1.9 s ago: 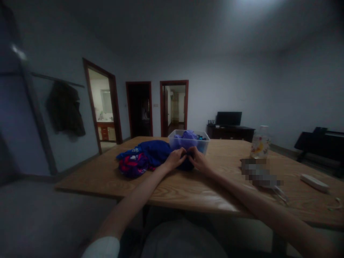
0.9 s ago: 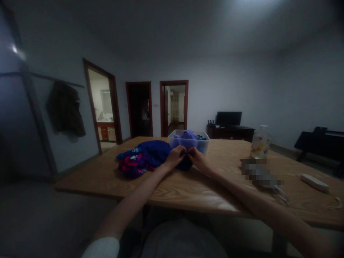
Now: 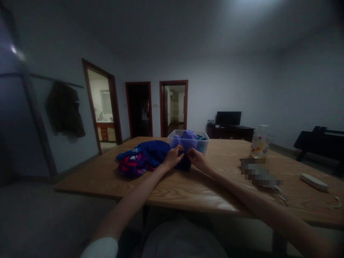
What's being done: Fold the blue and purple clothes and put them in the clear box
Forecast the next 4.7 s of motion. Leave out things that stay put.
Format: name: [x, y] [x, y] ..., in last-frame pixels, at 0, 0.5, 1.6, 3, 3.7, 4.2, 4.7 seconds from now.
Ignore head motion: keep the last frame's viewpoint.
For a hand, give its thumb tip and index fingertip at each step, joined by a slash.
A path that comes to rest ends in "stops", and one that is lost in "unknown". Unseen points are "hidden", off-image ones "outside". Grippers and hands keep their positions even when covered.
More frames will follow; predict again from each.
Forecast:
left hand: [183, 154]/[183, 150] [186, 157]/[187, 153] [186, 157]/[187, 150] [184, 157]/[185, 154] [186, 153]/[185, 155] [187, 154]/[185, 153] [188, 154]/[185, 158]

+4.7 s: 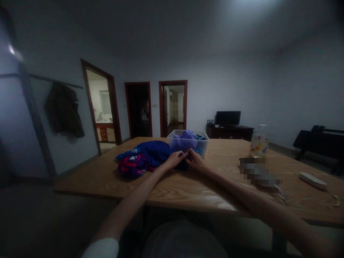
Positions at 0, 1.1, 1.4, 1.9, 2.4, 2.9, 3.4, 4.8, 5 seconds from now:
left hand: [188, 154]/[185, 158] [189, 161]/[187, 157] [188, 158]/[185, 154] [188, 158]/[185, 153] [188, 158]/[185, 155] [188, 159]/[186, 156] [187, 161]/[185, 157] stops

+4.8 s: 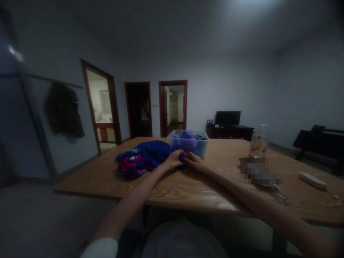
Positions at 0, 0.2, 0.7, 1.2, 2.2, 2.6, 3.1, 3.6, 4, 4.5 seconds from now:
left hand: [186, 162]/[185, 157] [186, 163]/[186, 157] [186, 164]/[186, 157] [183, 161]/[185, 156] [188, 159]/[186, 155] [188, 157]/[187, 156] [189, 158]/[186, 155] [188, 159]/[187, 152] [185, 159]/[185, 153] [185, 151]/[182, 154]
right hand: [185, 159]/[185, 158] [185, 160]/[186, 158] [188, 162]/[187, 158] [187, 157]/[186, 156] [186, 153]/[186, 155] [187, 153]/[188, 153] [186, 160]/[188, 155] [187, 154]/[187, 156] [186, 157]/[187, 154] [187, 157]/[188, 152]

